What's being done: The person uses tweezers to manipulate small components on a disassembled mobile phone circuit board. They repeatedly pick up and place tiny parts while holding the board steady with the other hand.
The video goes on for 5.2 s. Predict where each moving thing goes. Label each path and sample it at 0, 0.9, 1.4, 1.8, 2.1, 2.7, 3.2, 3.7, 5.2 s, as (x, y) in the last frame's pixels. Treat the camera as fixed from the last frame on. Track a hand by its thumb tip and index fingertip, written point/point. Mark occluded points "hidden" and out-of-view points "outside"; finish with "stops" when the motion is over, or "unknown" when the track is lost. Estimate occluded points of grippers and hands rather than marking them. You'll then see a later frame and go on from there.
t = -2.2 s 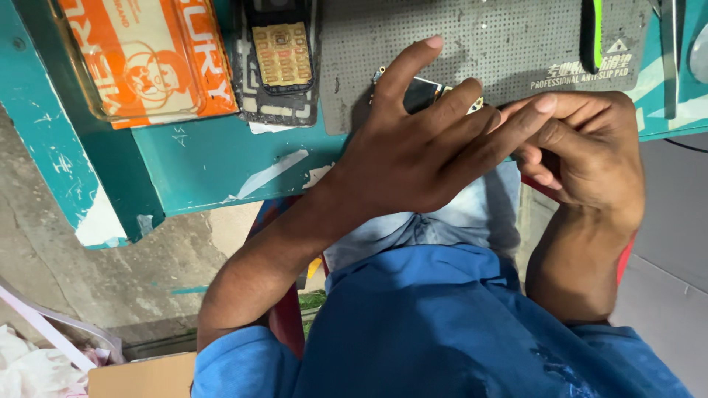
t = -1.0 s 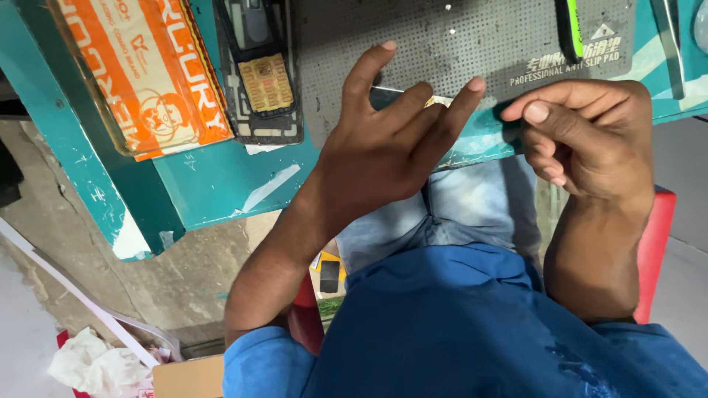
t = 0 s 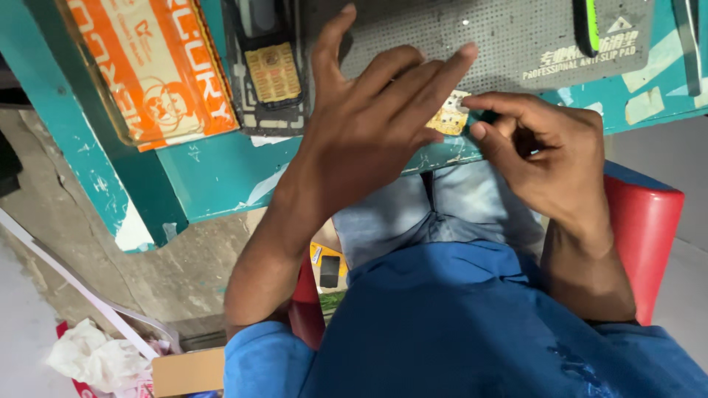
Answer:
metal tweezers: (688, 44) (688, 44) (639, 8) outside (655, 175) (500, 186) (491, 183) (487, 179) (468, 188)
phone circuit board: (445, 113) (444, 118) (446, 114) (446, 116) (450, 111) (458, 113) stops
left hand: (432, 143)/(457, 53) (437, 154)/(461, 47) (438, 147)/(461, 47) (436, 151)/(454, 55) (436, 150)/(458, 48) (433, 147)/(445, 101) (437, 147)/(437, 111) stops
right hand: (476, 126)/(475, 99) (682, 37)/(701, 4) (674, 46)/(688, 26) outside (688, 187)/(643, 145) (526, 160)/(523, 130) (500, 152)/(508, 142) (499, 148)/(505, 138) (489, 155)/(494, 141)

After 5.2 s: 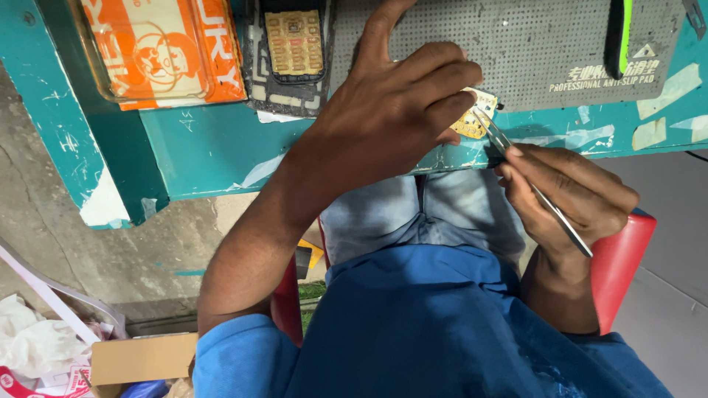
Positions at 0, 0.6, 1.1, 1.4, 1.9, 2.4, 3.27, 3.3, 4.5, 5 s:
right hand: (504, 160)/(514, 145) (506, 161)/(516, 144) (506, 159)/(512, 146) (503, 160)/(515, 147) (503, 159)/(510, 143) (509, 162)/(519, 150) (504, 166)/(509, 160) (504, 166)/(508, 157) (507, 165)/(518, 154) (510, 162)/(519, 150)

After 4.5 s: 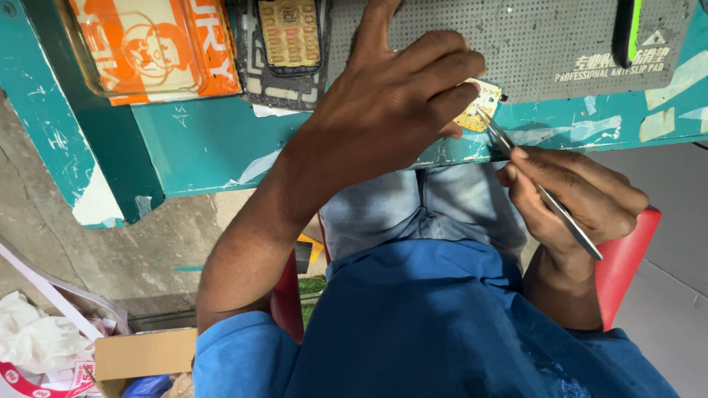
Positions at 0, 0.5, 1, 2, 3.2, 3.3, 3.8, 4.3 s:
left hand: (454, 137)/(463, 97) (454, 138)/(465, 97) (451, 138)/(462, 98) (452, 134)/(464, 97) (457, 127)/(469, 96) (455, 133)/(468, 94) (450, 140)/(475, 86) (460, 128)/(505, 61)
right hand: (511, 156)/(522, 145) (514, 153)/(523, 141) (513, 155)/(518, 140) (512, 157)/(516, 140) (509, 156)/(517, 143) (510, 155)/(518, 142) (507, 163)/(516, 144) (509, 168)/(513, 177)

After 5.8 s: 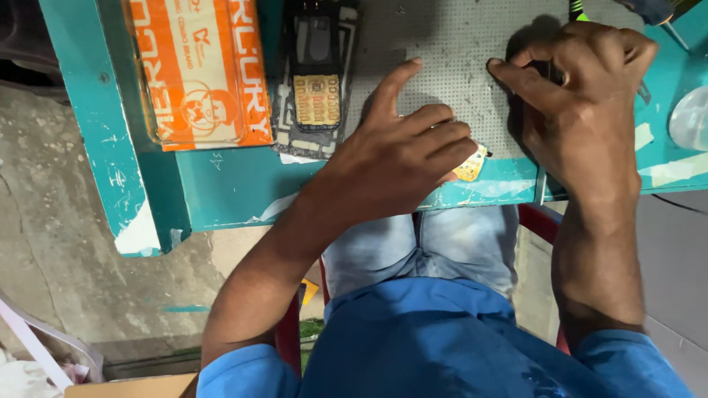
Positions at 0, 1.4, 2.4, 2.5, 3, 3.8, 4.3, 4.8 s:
metal tweezers: (541, 182) (540, 114) stops
phone circuit board: (470, 161) (452, 135) (478, 152) (477, 155) (479, 158) (469, 158) stops
left hand: (459, 176)/(472, 146) (476, 179)/(481, 168) (464, 157)/(464, 155) (465, 158)/(465, 155) (467, 160)/(465, 155) (474, 177)/(496, 157) (475, 204)/(490, 160) (484, 162)/(480, 138)
right hand: (534, 100)/(505, 80) (520, 185)/(499, 175) (557, 182)/(555, 159) (547, 185)/(547, 163) (526, 179)/(522, 163) (504, 176)/(502, 162) (481, 200)/(499, 187) (482, 189)/(487, 183)

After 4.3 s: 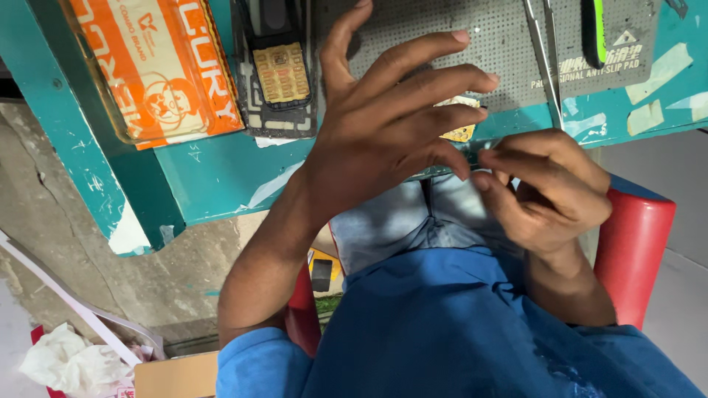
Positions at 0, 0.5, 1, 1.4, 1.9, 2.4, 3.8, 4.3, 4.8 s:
phone circuit board: (456, 119) (456, 119) (456, 119) (456, 119) (448, 119) (449, 115) (443, 113) (436, 106) (430, 103)
left hand: (464, 172)/(477, 120) (469, 124)/(461, 96) (444, 95)/(445, 83) (434, 97)/(440, 85) (419, 110)/(434, 92) (429, 117)/(435, 108) (425, 125)/(434, 120) (434, 123)/(449, 111) (433, 118)/(460, 101)
right hand: (474, 166)/(492, 150) (476, 153)/(479, 146) (451, 163)/(442, 150) (492, 141)/(485, 122) (485, 151)/(461, 119) (484, 131)/(464, 108) (490, 132)/(468, 109) (490, 132)/(476, 112) (488, 133)/(481, 111)

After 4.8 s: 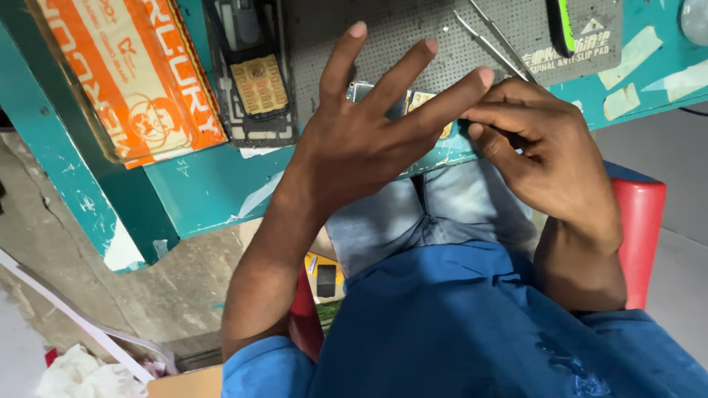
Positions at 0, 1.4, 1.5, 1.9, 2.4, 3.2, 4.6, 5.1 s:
phone circuit board: (416, 106) (409, 107) (411, 105) (408, 108) (405, 109) (427, 121) stops
left hand: (418, 120)/(442, 102) (421, 128)/(437, 117) (421, 127)/(434, 118) (429, 126)/(426, 125) (425, 130)/(425, 125) (418, 171)/(421, 140) stops
right hand: (475, 130)/(466, 110) (468, 135)/(461, 120) (470, 138)/(458, 120) (474, 128)/(454, 115) (468, 138)/(449, 122) (476, 140)/(455, 120) (469, 144)/(451, 123) (472, 135)/(454, 118)

